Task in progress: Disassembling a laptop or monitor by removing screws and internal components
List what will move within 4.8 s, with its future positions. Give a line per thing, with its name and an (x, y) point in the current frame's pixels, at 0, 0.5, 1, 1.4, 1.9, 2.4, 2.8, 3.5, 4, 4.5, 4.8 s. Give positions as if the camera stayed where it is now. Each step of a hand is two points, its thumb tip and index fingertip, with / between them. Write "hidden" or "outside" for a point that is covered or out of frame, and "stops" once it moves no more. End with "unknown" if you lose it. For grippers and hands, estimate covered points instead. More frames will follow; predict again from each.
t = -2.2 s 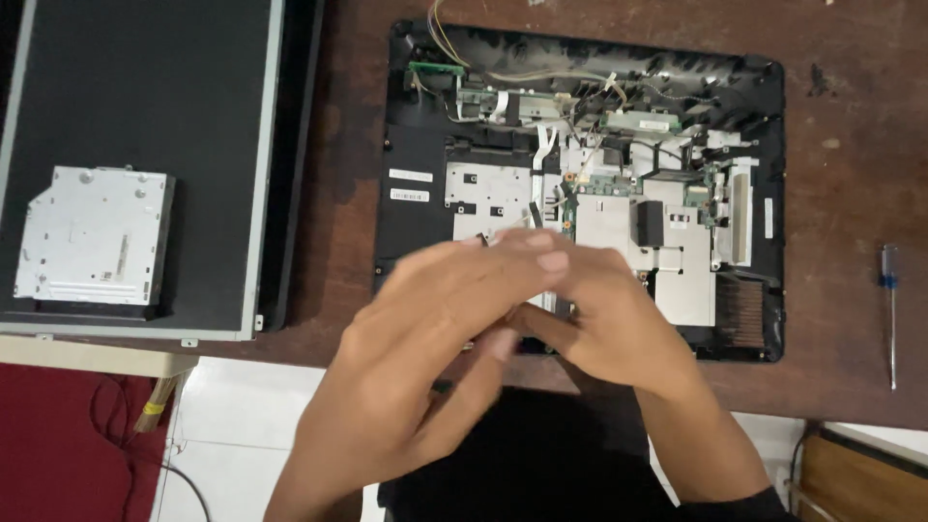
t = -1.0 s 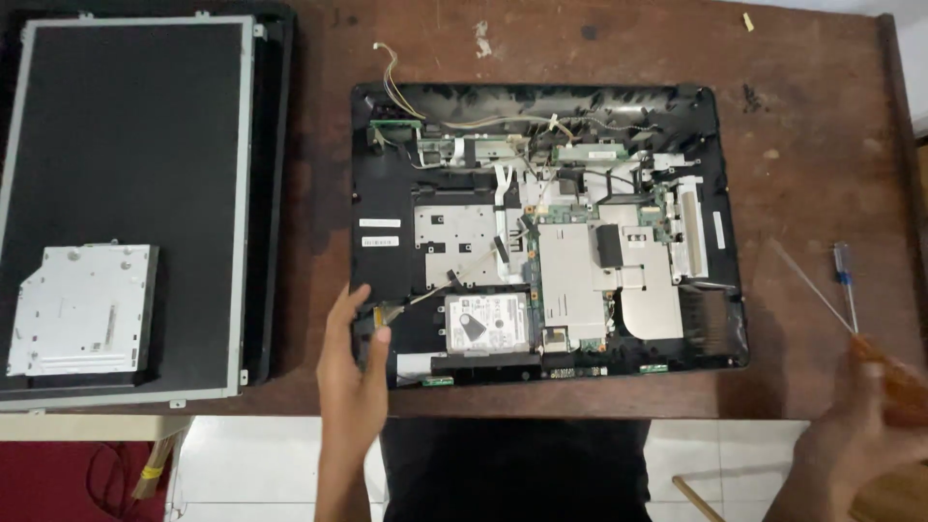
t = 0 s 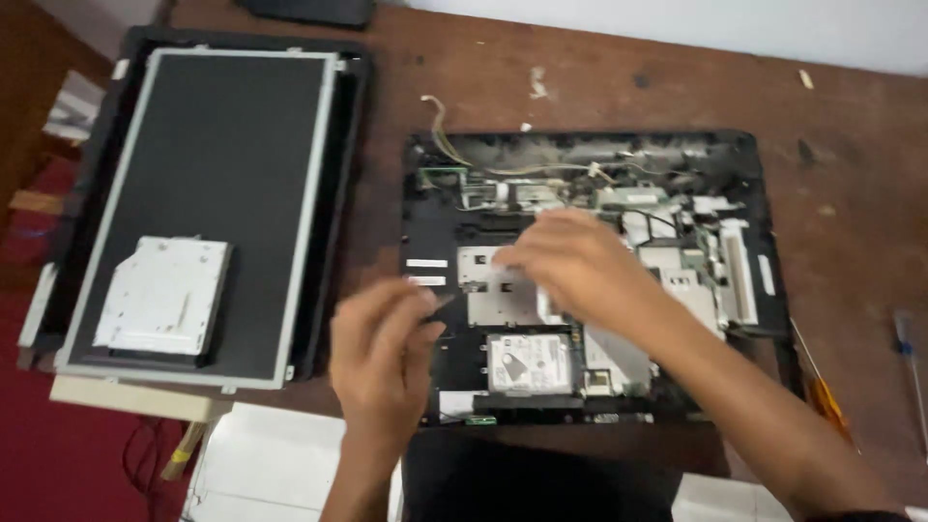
silver optical drive: (164, 297) (164, 297) (168, 306) (176, 322) (350, 372) (290, 346) (333, 299) (381, 282) (400, 272) stops
beige display cable: (452, 297) (476, 143) stops
left hand: (428, 313)/(427, 298) (225, 340)/(81, 323) (218, 348)/(87, 325) (220, 360)/(65, 366) (328, 404)/(239, 396) (274, 372)/(199, 367) (309, 308)/(255, 286) (368, 280)/(335, 252) (399, 276)/(364, 242) (420, 287)/(368, 239) (416, 285)/(382, 243)
right hand: (529, 259)/(494, 270) (493, 192)/(524, 110) (241, 288)/(231, 235) (221, 281)/(238, 240) (421, 365)/(420, 322) (581, 416)/(591, 396) (587, 447)/(599, 424) (585, 443)/(597, 421) (589, 440)/(597, 416) (591, 424)/(593, 409) (577, 399)/(589, 345)

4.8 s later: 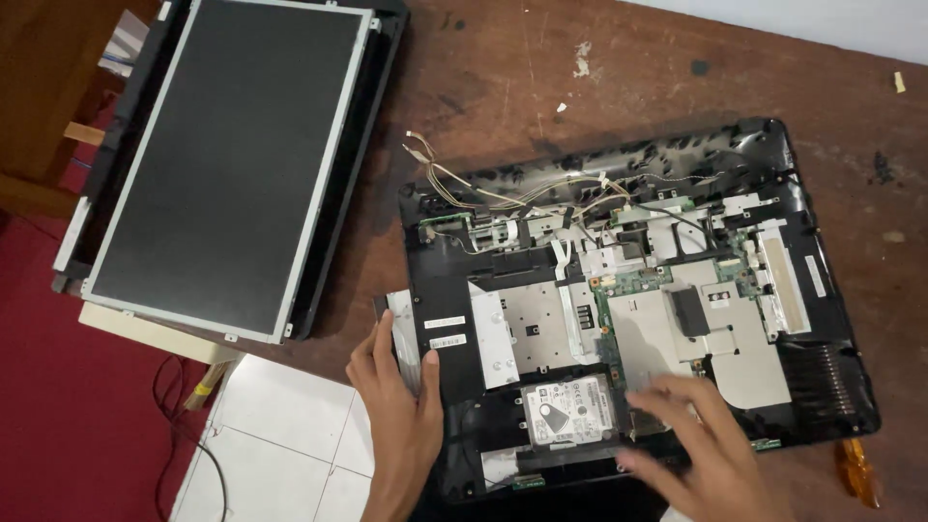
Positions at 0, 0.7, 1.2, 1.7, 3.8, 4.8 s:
orange-handled screwdriver: (853, 458) (853, 458) (853, 458) (853, 458) outside outside
silver optical drive: (415, 339) (484, 337) (505, 333) (541, 323) stops
left hand: (431, 355)/(388, 314) (430, 357)/(377, 316) (434, 357)/(402, 314) (441, 349)/(425, 310) (615, 403)/(632, 370) outside
right hand: (624, 460)/(628, 398) (488, 340)/(491, 287) (525, 319)/(520, 288) (612, 300)/(592, 260) outside outside

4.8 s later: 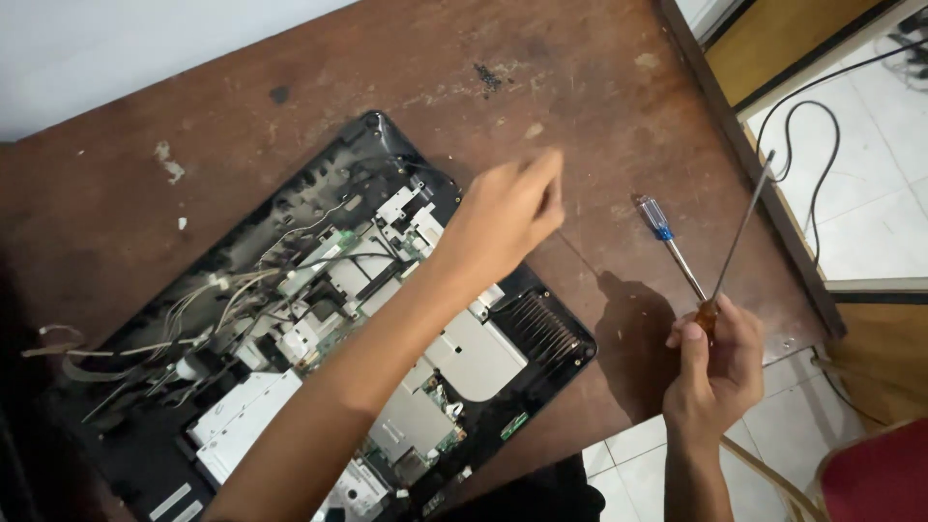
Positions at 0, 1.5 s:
orange-handled screwdriver: (713, 297) (474, 507)
left hand: (547, 203)/(542, 199) outside
right hand: (696, 324)/(719, 302) (550, 483)/(590, 413)

